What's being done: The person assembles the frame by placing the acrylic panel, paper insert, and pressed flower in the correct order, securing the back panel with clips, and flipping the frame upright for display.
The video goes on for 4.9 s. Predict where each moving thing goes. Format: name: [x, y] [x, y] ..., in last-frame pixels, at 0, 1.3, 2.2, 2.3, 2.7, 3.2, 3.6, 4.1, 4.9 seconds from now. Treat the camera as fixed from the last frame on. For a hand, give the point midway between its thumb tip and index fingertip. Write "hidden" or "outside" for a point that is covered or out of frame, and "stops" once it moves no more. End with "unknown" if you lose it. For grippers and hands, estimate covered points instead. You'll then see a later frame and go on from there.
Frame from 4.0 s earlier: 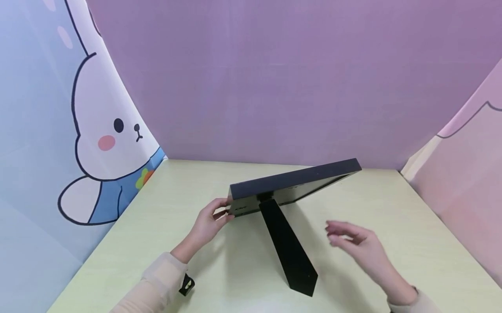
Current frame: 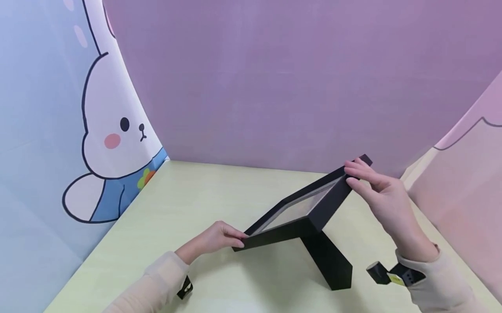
black picture frame with pressed flowers: [303, 208] [308, 215] [307, 220] [307, 220] [308, 220] [307, 220] [306, 220] [306, 220] [300, 215]
left hand: [244, 242] [263, 272] [276, 289] [278, 291] [282, 292] [259, 214] [261, 205] [260, 207] [246, 214]
right hand: [346, 174] [356, 172] [348, 165] [348, 165] [349, 164] [382, 181] [384, 214] [385, 220] [380, 188]

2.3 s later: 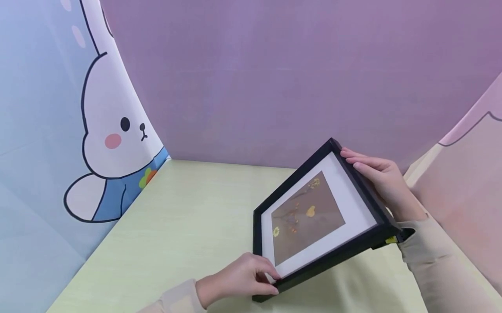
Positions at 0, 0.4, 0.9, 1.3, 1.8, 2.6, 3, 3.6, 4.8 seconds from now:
black picture frame with pressed flowers: [308, 217] [309, 218] [308, 218] [307, 217] [307, 218] [301, 213] [298, 210] [298, 206] [300, 205]
left hand: [279, 289] [283, 290] [259, 212] [262, 203] [262, 205] [247, 212] [241, 217] [241, 226] [247, 215]
right hand: [348, 161] [350, 160] [383, 177] [385, 210] [386, 216] [381, 184] [374, 162] [369, 149] [368, 159]

